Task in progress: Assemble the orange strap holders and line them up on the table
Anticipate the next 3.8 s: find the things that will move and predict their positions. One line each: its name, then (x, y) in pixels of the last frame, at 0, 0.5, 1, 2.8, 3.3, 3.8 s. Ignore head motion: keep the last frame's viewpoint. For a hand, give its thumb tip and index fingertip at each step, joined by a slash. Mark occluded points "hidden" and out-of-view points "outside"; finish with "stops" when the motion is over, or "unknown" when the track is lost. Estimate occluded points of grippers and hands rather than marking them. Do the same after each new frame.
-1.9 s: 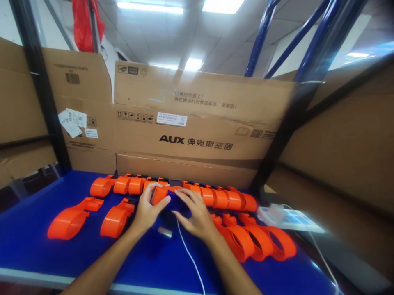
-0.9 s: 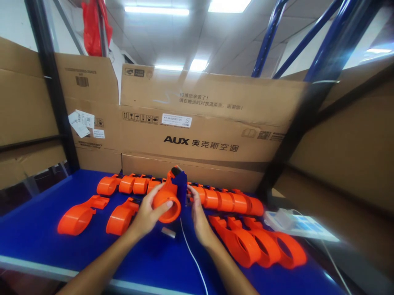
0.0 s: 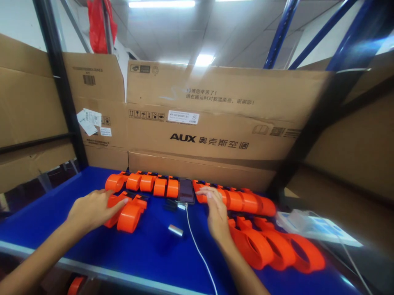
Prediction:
orange plastic ring holder: (88, 211) (87, 208) (173, 200) hidden hidden (171, 208)
small silver metal blade: (181, 206) (181, 206) (181, 206) (180, 208) (180, 209) (184, 199)
left hand: (121, 198)/(113, 197) (98, 193)/(92, 192) (175, 203)/(170, 197) unknown
right hand: (209, 192)/(198, 190) (211, 192)/(200, 191) (197, 194)/(191, 187) (184, 208)/(184, 208) (186, 211)/(184, 209) (189, 202)/(188, 205)

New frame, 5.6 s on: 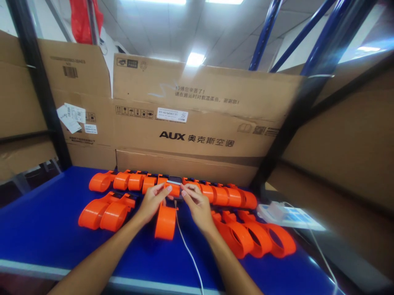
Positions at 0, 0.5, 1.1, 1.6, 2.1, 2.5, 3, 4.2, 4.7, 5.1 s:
orange plastic ring holder: (166, 216) (150, 195) (158, 202) (169, 219) (171, 220) (171, 221) (166, 213) (166, 213) (167, 215) (165, 212)
small silver metal blade: (174, 183) (152, 168) (160, 171) hidden hidden hidden hidden hidden hidden hidden
black plastic clip: hidden hidden (171, 209) (177, 188) (176, 189) (175, 191) (167, 182) (168, 182) (170, 185) (166, 182)
left hand: (172, 187)/(173, 188) (147, 168)/(151, 180) (157, 175)/(158, 178) (177, 195)/(175, 188) (177, 198)/(176, 191) (179, 201)/(178, 193) (169, 187)/(168, 187) (170, 187)/(169, 183) (172, 189)/(171, 186) (169, 186)/(167, 184)
right hand: (183, 192)/(179, 184) (161, 214)/(160, 213) (168, 213)/(168, 208) (183, 193)/(181, 186) (181, 195)/(178, 187) (181, 198)/(177, 188) (195, 199)/(191, 201) (182, 198)/(180, 201) unknown

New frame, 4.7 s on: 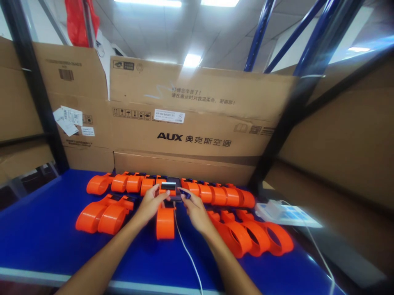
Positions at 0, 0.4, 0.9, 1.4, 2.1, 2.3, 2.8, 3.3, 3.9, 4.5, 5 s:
orange plastic ring holder: (166, 216) (164, 213) (165, 215) (165, 217) (167, 219) (168, 219) (169, 231) (166, 226) (152, 205) (153, 205) (154, 210)
dark blue plastic strip: (186, 195) (187, 192) (188, 189) (182, 193) (181, 195) (180, 195) (179, 196) (178, 193) (147, 175) stops
left hand: (171, 190)/(170, 187) (167, 187)/(166, 185) (169, 189)/(168, 186) (171, 191)/(169, 187) (173, 194)/(170, 192) (174, 195)/(172, 192) (179, 199)/(180, 187) (177, 197)/(182, 194) (147, 171)/(159, 174) (147, 171)/(159, 173) (146, 175)/(159, 172)

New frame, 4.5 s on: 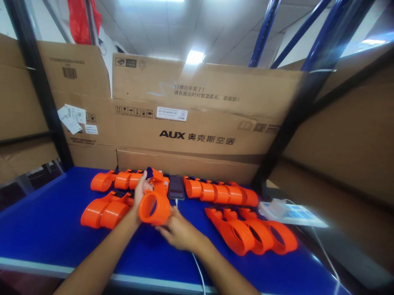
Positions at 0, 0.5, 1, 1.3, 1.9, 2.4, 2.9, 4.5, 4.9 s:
orange plastic ring holder: (155, 202) (157, 207) (157, 210) (160, 207) (162, 210) (177, 205) (178, 205) (171, 187) (171, 192)
dark blue plastic strip: (150, 173) (148, 175) (176, 180) (177, 184) (185, 187) (176, 185) (174, 185) (183, 190) (187, 179)
left hand: (149, 169)/(161, 171) (148, 173)/(161, 169) (149, 177)/(163, 175) (152, 175)/(164, 177) (160, 177)/(168, 180) (168, 183)/(166, 176) (167, 184)/(166, 176) (173, 193)/(170, 173) (174, 193)/(172, 177)
right hand: (159, 227)/(153, 227) (179, 197)/(175, 197) (198, 183)/(195, 186) (188, 188)/(196, 174) (185, 190)/(187, 180) (184, 192)/(182, 182) (183, 193)/(181, 184) (182, 196)/(187, 177) (189, 191)/(180, 180)

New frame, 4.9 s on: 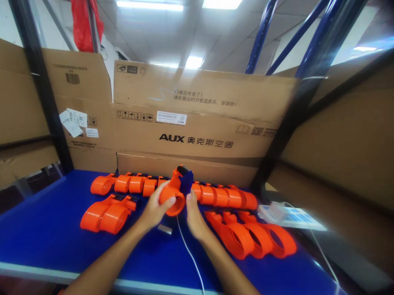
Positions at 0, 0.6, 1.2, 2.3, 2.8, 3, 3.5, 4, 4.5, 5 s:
orange plastic ring holder: (172, 196) (141, 193) (138, 215) (127, 218) stops
orange plastic ring holder: (249, 200) (249, 200) (249, 200) (249, 200) (249, 200) (248, 194) (246, 182) (170, 194) (162, 209) (163, 213)
small silver metal blade: (165, 229) hidden hidden hidden hidden hidden hidden hidden hidden (181, 196)
black plastic clip: (182, 170) (159, 177) (143, 200) (143, 200) (143, 200) (143, 200) (143, 200) hidden hidden hidden
left hand: (174, 196)/(172, 181) (146, 190)/(143, 175) (144, 218)/(137, 222) (185, 219)/(187, 219) (184, 222)/(182, 223) (184, 221)/(182, 223) (184, 219)/(181, 220) (165, 188)/(168, 186) (160, 185)/(158, 184) (164, 187)/(162, 187)
right hand: (189, 194)/(180, 184) (155, 252)/(151, 235) (162, 238)/(166, 227) (206, 183)/(205, 183) unknown

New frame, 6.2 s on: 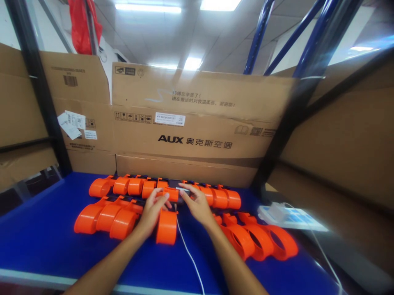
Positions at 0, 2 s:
orange plastic ring holder: (167, 220) (156, 214)
small silver metal blade: (182, 189) (159, 180)
left hand: (167, 193)/(165, 190) (155, 188)/(152, 191)
right hand: (182, 190)/(179, 185) (172, 215)/(173, 210)

